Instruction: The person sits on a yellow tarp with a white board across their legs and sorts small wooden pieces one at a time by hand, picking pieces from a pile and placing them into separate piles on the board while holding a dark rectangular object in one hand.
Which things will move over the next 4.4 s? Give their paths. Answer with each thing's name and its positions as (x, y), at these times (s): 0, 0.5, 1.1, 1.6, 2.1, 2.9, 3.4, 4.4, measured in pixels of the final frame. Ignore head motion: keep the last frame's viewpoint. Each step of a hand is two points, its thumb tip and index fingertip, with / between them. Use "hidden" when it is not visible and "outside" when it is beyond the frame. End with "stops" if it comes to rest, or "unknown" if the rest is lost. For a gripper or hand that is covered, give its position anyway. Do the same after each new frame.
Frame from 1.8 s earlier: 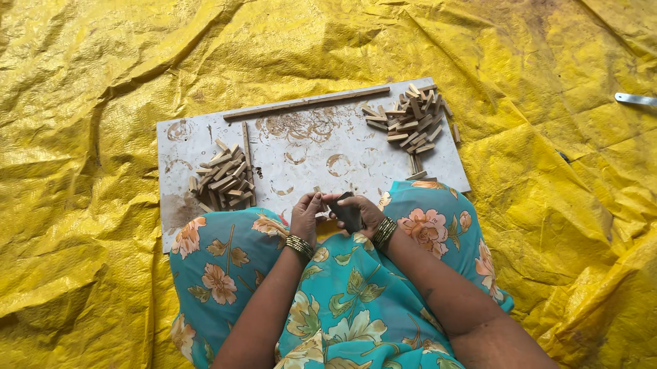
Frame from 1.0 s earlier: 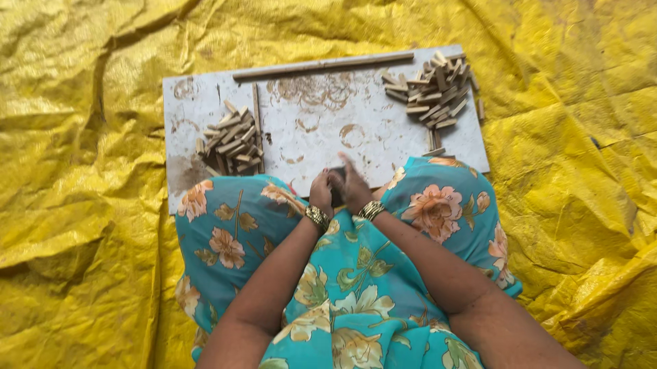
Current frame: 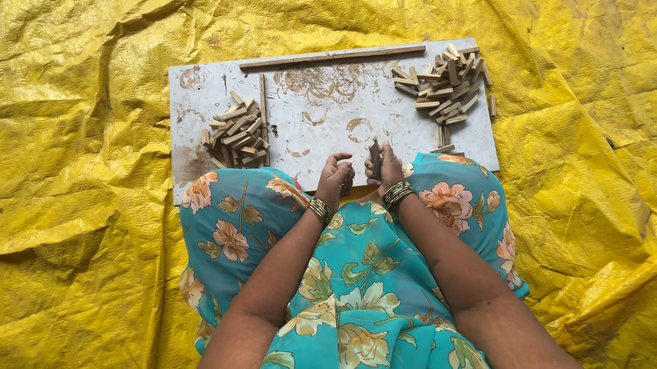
dark rectangular sanding pad: (376, 160) (388, 155) (360, 158) (358, 160) (357, 163) (352, 160) (371, 160) hidden
left hand: (352, 157)/(352, 152) (365, 165)/(369, 155) (357, 174)/(354, 168) (364, 177)/(359, 174) (365, 180)/(358, 176) (359, 175)/(353, 175) (357, 165)/(356, 161) (362, 176)/(360, 173)
right hand: (385, 130)/(365, 142) (406, 127)/(374, 129) (350, 149)/(345, 132) (359, 139)/(349, 132) (361, 145)/(341, 150) (353, 145)/(339, 145) (385, 131)/(354, 134) (348, 155)/(336, 148)

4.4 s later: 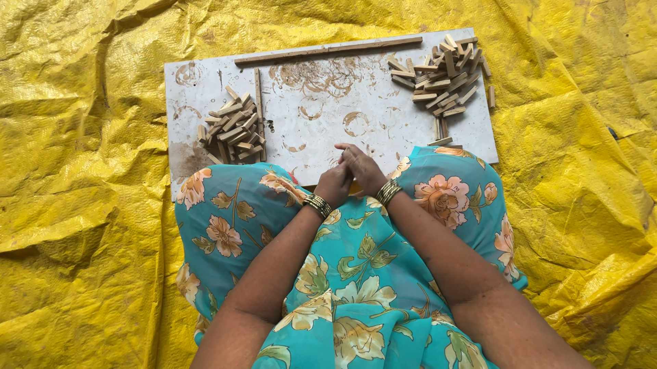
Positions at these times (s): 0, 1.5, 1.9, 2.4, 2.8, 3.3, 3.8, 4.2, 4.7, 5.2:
left hand: (357, 168)/(355, 165) (349, 157)/(356, 166) (350, 157)/(353, 162) (358, 165)/(358, 166) (356, 164)/(359, 168) (354, 161)/(357, 161) (351, 161)/(353, 156) (356, 166)/(354, 163) (350, 160)/(349, 153) (354, 162)/(352, 160)
right hand: (341, 146)/(330, 140) (358, 132)/(364, 125) (358, 130)/(366, 129) (354, 133)/(365, 132) (353, 134)/(357, 136) (367, 121)/(360, 128) (365, 122)/(360, 128) (344, 142)/(351, 141) (375, 123)/(357, 136) (351, 133)/(350, 137)

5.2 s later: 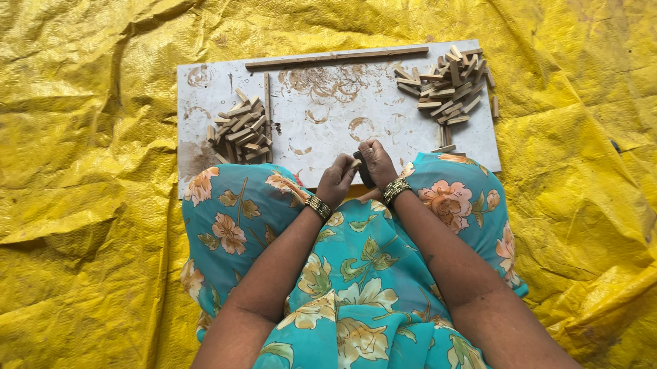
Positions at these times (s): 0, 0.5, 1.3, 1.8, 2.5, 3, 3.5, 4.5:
dark rectangular sanding pad: (363, 169) (364, 166) (377, 160) hidden hidden hidden hidden hidden
small brown wooden piece: hidden hidden hidden hidden hidden hidden (440, 187) (452, 165)
left hand: (357, 166)/(356, 163) (304, 126)/(306, 124) (237, 108)/(239, 105) (363, 221)/(361, 207) (301, 350)/(306, 337) (328, 336)/(336, 318) (406, 289)/(412, 261) (406, 195)/(415, 194)
right hand: (356, 136)/(355, 140) (354, 133)/(351, 139) (364, 136)/(360, 129) (400, 214)/(395, 189) (380, 234)/(387, 228) (490, 196)/(482, 195) (508, 213)/(500, 194) (454, 173)/(458, 164)

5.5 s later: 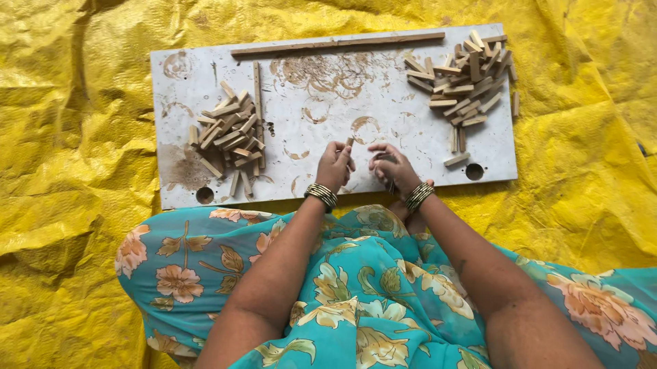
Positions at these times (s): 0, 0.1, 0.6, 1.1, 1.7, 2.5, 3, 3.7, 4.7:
dark rectangular sanding pad: (386, 166) (391, 172) (390, 175) (365, 167) (467, 142) (347, 167) (336, 180) (346, 177) hidden
small brown wooden piece: (348, 146) (355, 154) (326, 181) hidden hidden (330, 174) hidden hidden hidden
left hand: (351, 147)/(351, 150) (357, 151)/(357, 153) (336, 178)/(330, 172) (357, 249)/(354, 238) (459, 230)/(459, 224) (323, 165)/(336, 161) (323, 161)/(337, 155) (335, 167)/(343, 168) (354, 187)/(362, 193)
right hand: (368, 160)/(362, 146) (381, 152)/(370, 139) (368, 165)/(362, 153) (353, 177)/(344, 163) (452, 150)/(439, 136) (344, 141)/(340, 135) (322, 169)/(340, 143) (338, 156)/(358, 153) (348, 169)/(346, 147)

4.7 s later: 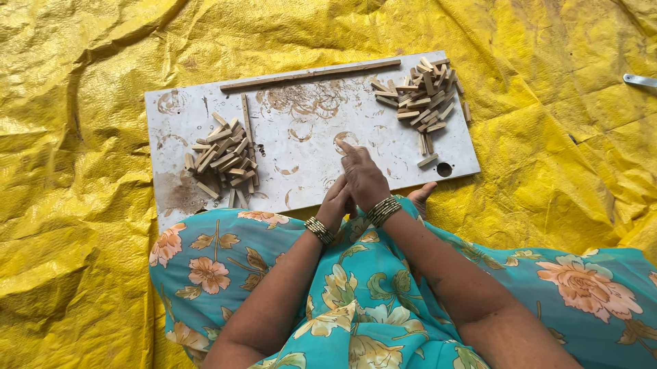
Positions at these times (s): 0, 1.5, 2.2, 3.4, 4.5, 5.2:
dark rectangular sanding pad: hidden (342, 170) (354, 171) (372, 168) (349, 168) (372, 168)
small brown wooden piece: hidden hidden (354, 188) (344, 174) hidden (353, 174)
left hand: (350, 184)/(358, 190) (352, 188)/(353, 180) (353, 182)/(359, 189) (346, 175)/(346, 177) (353, 186)/(356, 186) (349, 175)/(357, 181)
right hand: (346, 164)/(340, 147) (339, 159)/(342, 148) (355, 150)/(350, 158) (374, 141)/(367, 150) (351, 152)/(353, 160) (370, 138)/(361, 148)

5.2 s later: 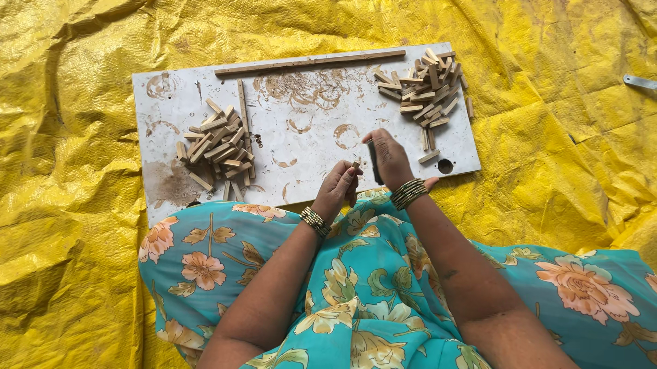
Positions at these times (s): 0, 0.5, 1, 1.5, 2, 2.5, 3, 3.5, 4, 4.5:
dark rectangular sanding pad: (375, 163) (362, 179) (366, 174) (371, 169) (374, 162) (373, 164) (372, 166) (371, 168) (355, 183) (360, 176)
small brown wooden piece: (354, 168) (357, 171) (359, 175) (335, 155) (347, 162) (358, 177) (359, 174) (359, 170) (356, 169) (353, 167)
left hand: (350, 170)/(359, 176) (354, 177)/(357, 168) (358, 182)/(363, 174) (331, 160)/(331, 151) (345, 168)/(351, 163) (360, 183)/(366, 180) (359, 180)/(363, 175) (358, 175)/(362, 176) (353, 178)/(355, 173) (355, 179)/(358, 169)
right hand: (375, 132)/(364, 142) (356, 143)/(347, 161) (370, 138)/(355, 159) (354, 163)/(350, 159) (356, 157)/(354, 151) (359, 150)/(363, 156) (352, 157)/(355, 157) (372, 136)/(362, 144) (355, 146)/(350, 159) (356, 143)/(344, 165)

